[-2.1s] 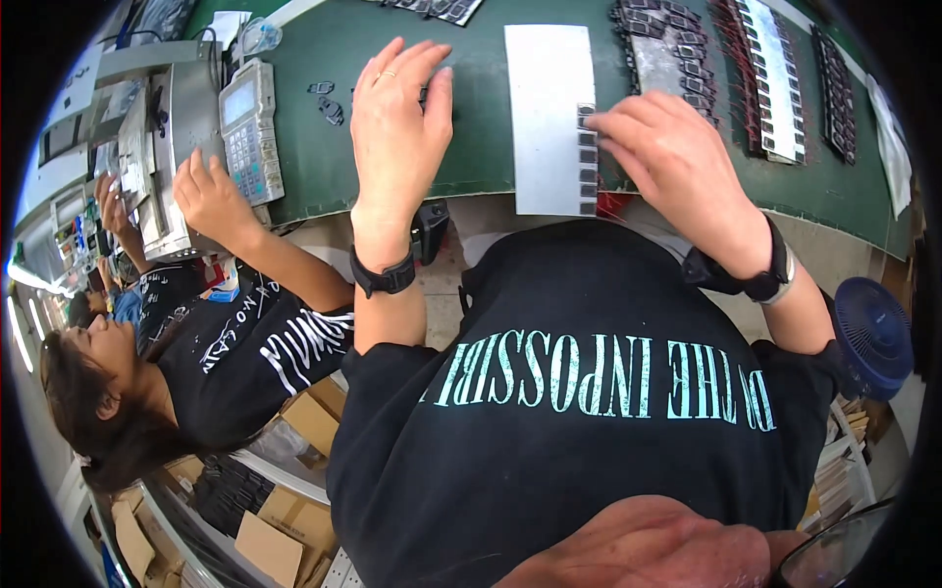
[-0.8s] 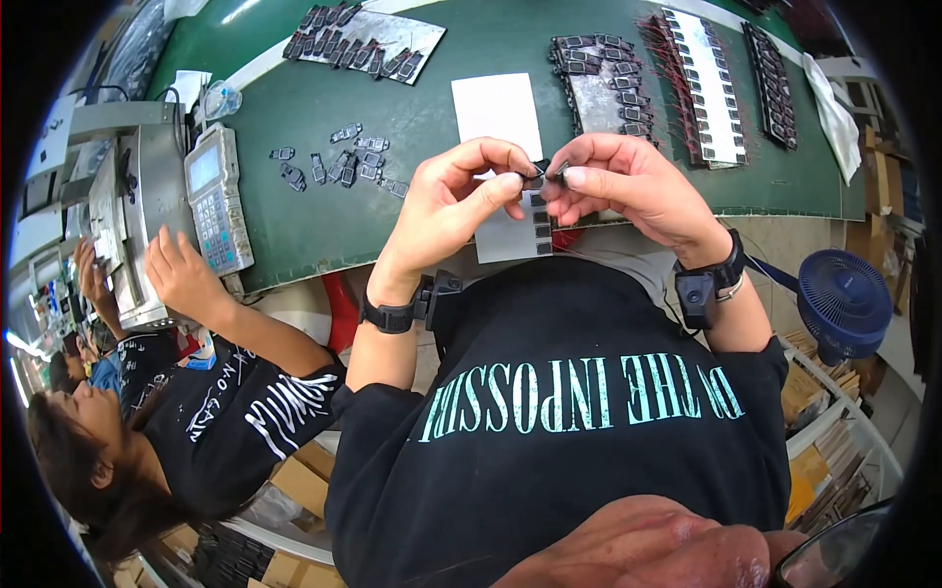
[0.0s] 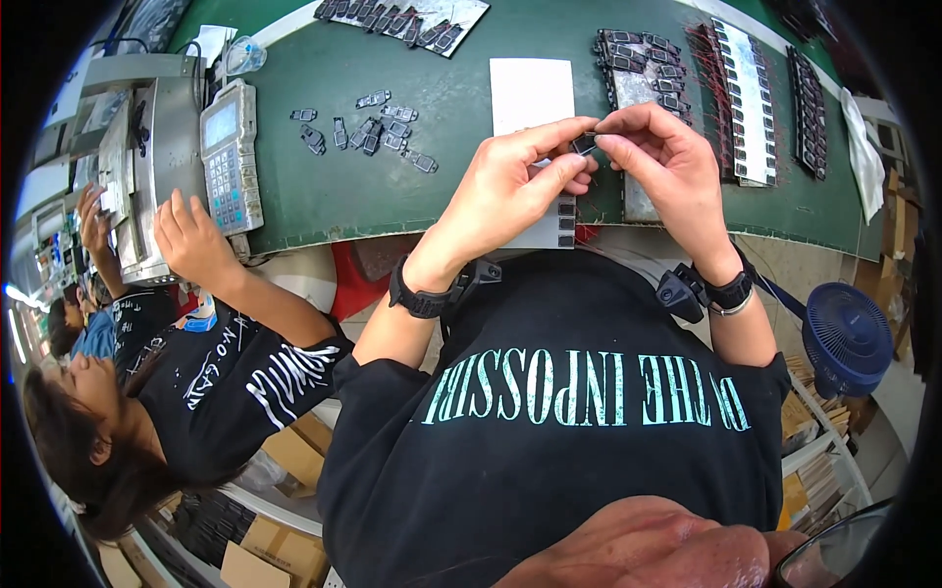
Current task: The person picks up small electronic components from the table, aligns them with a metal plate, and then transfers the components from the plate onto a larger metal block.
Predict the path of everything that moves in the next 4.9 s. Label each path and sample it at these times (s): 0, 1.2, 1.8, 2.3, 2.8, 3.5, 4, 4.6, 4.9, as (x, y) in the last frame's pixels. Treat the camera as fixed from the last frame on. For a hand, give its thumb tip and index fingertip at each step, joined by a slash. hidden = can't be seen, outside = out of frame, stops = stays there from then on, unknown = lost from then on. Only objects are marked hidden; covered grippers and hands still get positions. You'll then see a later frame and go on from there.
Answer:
black plastic housing: (583, 144) (593, 155) (600, 158) (609, 171) (631, 157) (642, 74) (656, 76) (666, 84) hidden
small black speaker with wires: (586, 143) (597, 155) (602, 158) (611, 171) (634, 158) (646, 75) (661, 77) (670, 85) hidden
left hand: (577, 159)/(592, 131) (579, 154)/(586, 145) (591, 159)/(596, 149) (602, 175)/(607, 164) (623, 159)/(617, 145) (632, 94)/(631, 71) (644, 99)/(647, 75) (651, 87)/(659, 72) (504, 79)/(509, 63)
right hand: (608, 145)/(602, 129) (612, 165)/(602, 145) (622, 168)/(616, 152) (627, 185)/(623, 170) (650, 165)/(645, 147) (666, 72)/(657, 52) (714, 83)/(697, 60) (715, 99)/(699, 77) (646, 171)/(633, 153)

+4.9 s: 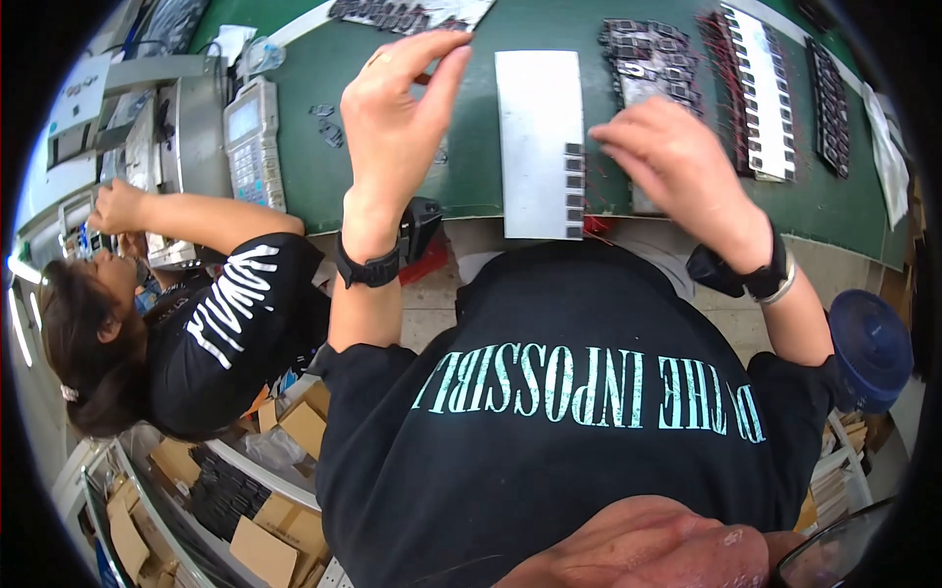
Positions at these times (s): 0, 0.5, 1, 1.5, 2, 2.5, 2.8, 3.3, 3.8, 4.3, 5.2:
black plastic housing: hidden hidden (502, 96) (606, 110) (610, 127) (630, 148) (644, 118) (647, 86) (640, 94) (629, 94) (629, 94)
small black speaker with wires: (574, 150) (586, 151) (579, 147) (611, 109) (614, 126) (632, 147) (650, 119) (652, 86) (645, 94) (634, 95) (634, 95)
left hand: (469, 59)/(472, 45) (442, 154)/(452, 139) (493, 102)/(494, 77) (585, 110)/(593, 93) (597, 126)/(606, 115) (618, 145)/(624, 136) (630, 116)/(625, 117) (625, 89)/(633, 70) (613, 97)/(631, 74) (578, 82)/(592, 61) (484, 73)/(494, 53)
right hand: (634, 146)/(617, 128) (606, 153)/(598, 138) (596, 156)/(585, 141) (628, 127)/(620, 112) (633, 129)/(625, 115) (636, 148)/(625, 118) (691, 136)/(675, 96) (700, 104)/(683, 75) (700, 107)/(682, 79) (704, 94)/(685, 67) (706, 64)/(676, 35)

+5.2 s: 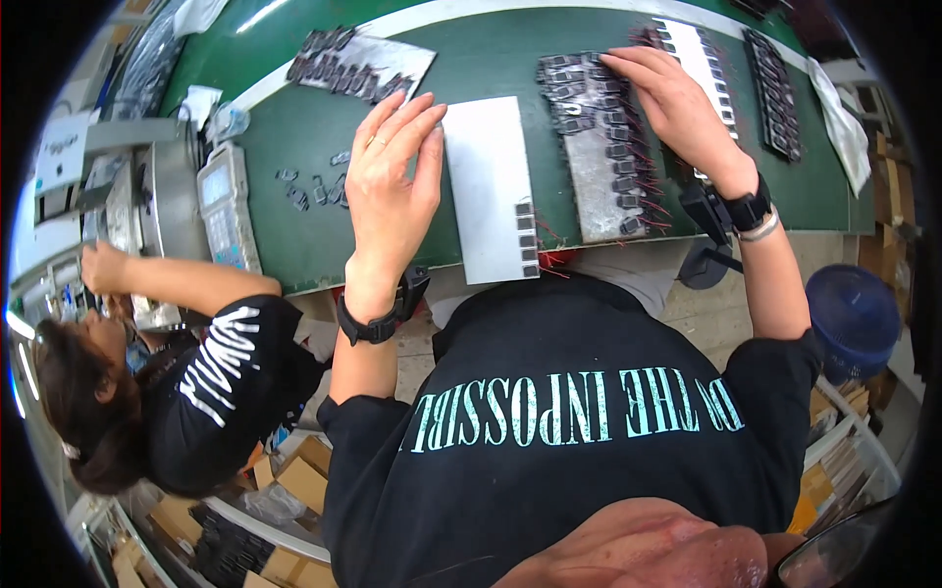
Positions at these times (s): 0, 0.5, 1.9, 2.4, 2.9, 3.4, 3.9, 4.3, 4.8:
black plastic housing: hidden (383, 163) (484, 129) (500, 147) (497, 144) (502, 145) (505, 143) (531, 172) (562, 129)
small black speaker with wires: (524, 209) (524, 209) (476, 123) (494, 145) (489, 143) (495, 144) (497, 142) (526, 170) (565, 126)
left hand: (439, 128)/(447, 107) (366, 173)/(365, 160) (471, 131)/(485, 118) (487, 143)/(500, 133) (481, 141)/(496, 135) (487, 141)/(502, 135) (491, 145)/(502, 136) (525, 178)/(525, 166) (551, 127)/(541, 128)
right hand: (652, 84)/(621, 60) (613, 159)/(592, 135) (510, 129)/(503, 116) (515, 143)/(509, 124) (516, 149)/(512, 131) (524, 152)/(518, 134) (524, 151)/(517, 132) (551, 183)/(545, 162) (628, 122)/(587, 97)

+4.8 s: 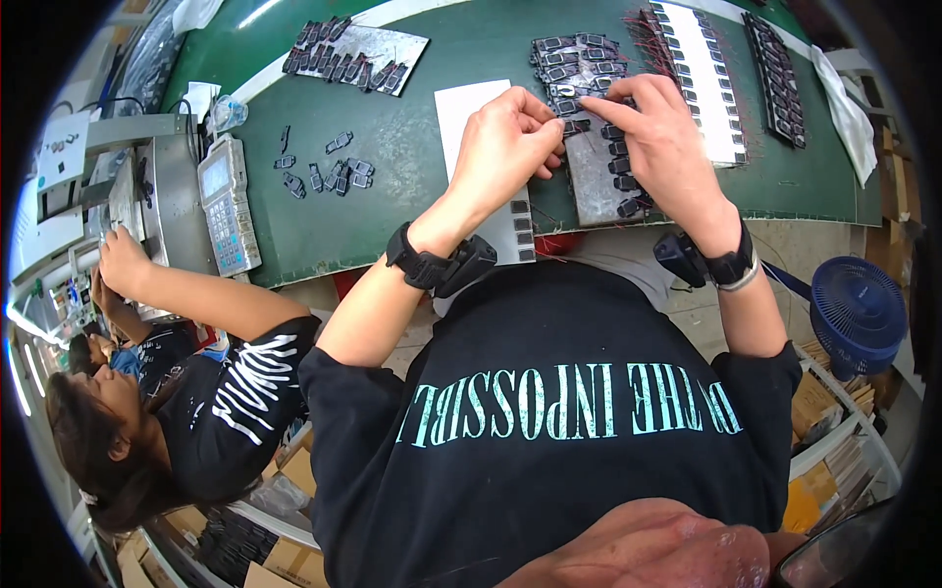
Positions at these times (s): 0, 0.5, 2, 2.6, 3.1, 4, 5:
black plastic housing: hidden hidden (377, 168) (454, 122) (521, 144) (528, 148) (531, 146)
small black speaker with wires: (520, 207) hidden (542, 202) (542, 162) (526, 144) (533, 147) (536, 145)
left hand: (564, 126)/(553, 126) (565, 130)/(558, 107) (365, 176)/(372, 161) (442, 133)/(444, 106) (508, 148)/(518, 135) (514, 147)/(522, 141) (520, 147)/(526, 141)
right hand: (637, 122)/(599, 99) (632, 121)/(597, 95) (558, 204)/(548, 192) (549, 169)/(540, 151) (542, 151)/(538, 141) (552, 158)/(545, 140) (553, 160)/(545, 140)

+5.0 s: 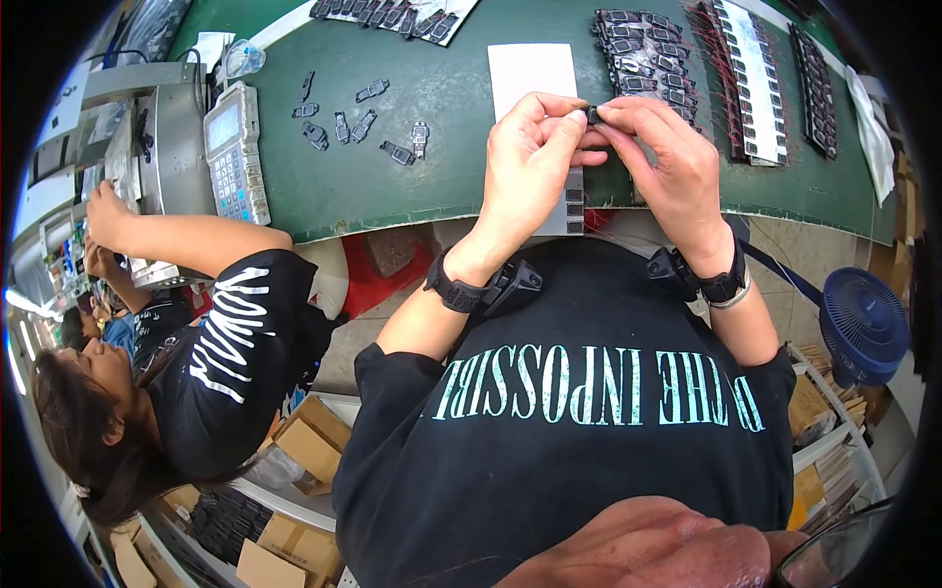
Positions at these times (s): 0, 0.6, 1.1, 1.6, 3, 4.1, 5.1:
black plastic housing: (590, 115) (599, 120) (600, 119) (612, 153) (637, 121) hidden hidden
small black speaker with wires: (595, 115) (603, 120) (605, 119) (615, 154) (642, 121) hidden hidden
black plastic housing: (419, 138) (419, 138) (419, 138) (419, 138) hidden (496, 95) (611, 138)
small black speaker with wires: (574, 194) (574, 194) (574, 194) (574, 194) (574, 194) (597, 172) (621, 142)
left hand: (579, 115)/(583, 109) (591, 123)/(585, 113) (585, 114)/(578, 112) (606, 153)/(595, 145) (524, 91)/(511, 91) (486, 107)/(483, 88) unknown
right hand: (612, 133)/(608, 111) (617, 123)/(606, 110) (625, 121)/(610, 115) (630, 158)/(629, 141) (675, 99)/(645, 68) (610, 184)/(611, 160) (631, 144)/(627, 130)

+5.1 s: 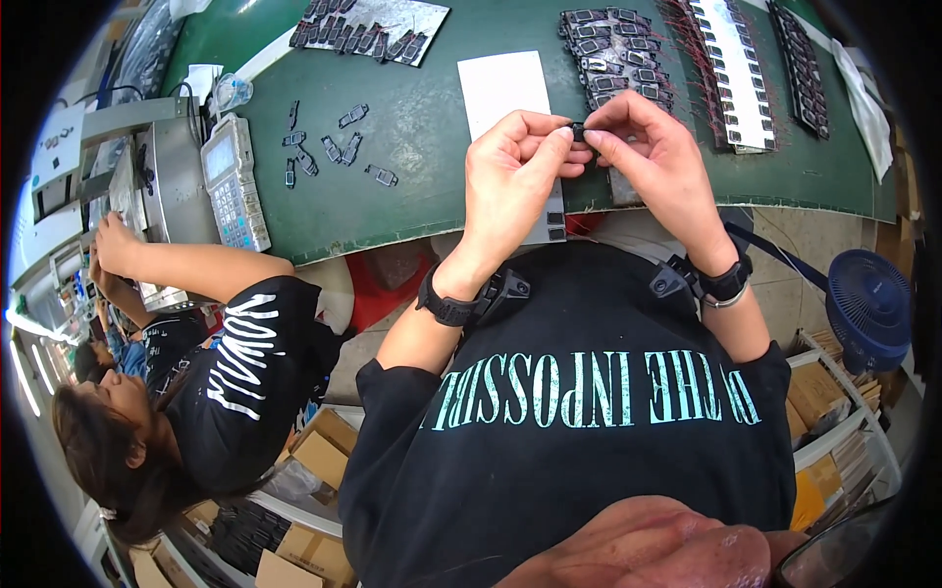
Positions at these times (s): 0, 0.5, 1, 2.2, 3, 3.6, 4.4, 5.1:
black plastic housing: (574, 132) (574, 136) (586, 144) (597, 151) (613, 171) (606, 176) (583, 128) (610, 139)
small black speaker with wires: (578, 132) (577, 136) (590, 144) (601, 152) (617, 171) (609, 176) (589, 129) (616, 139)
right hand: (594, 135)/(590, 122) (586, 139)/(576, 104) (612, 152)/(600, 128) (617, 149)/(604, 137) (630, 166)/(622, 160) (619, 181)/(612, 153) (634, 126)/(586, 98) (669, 126)/(613, 110)

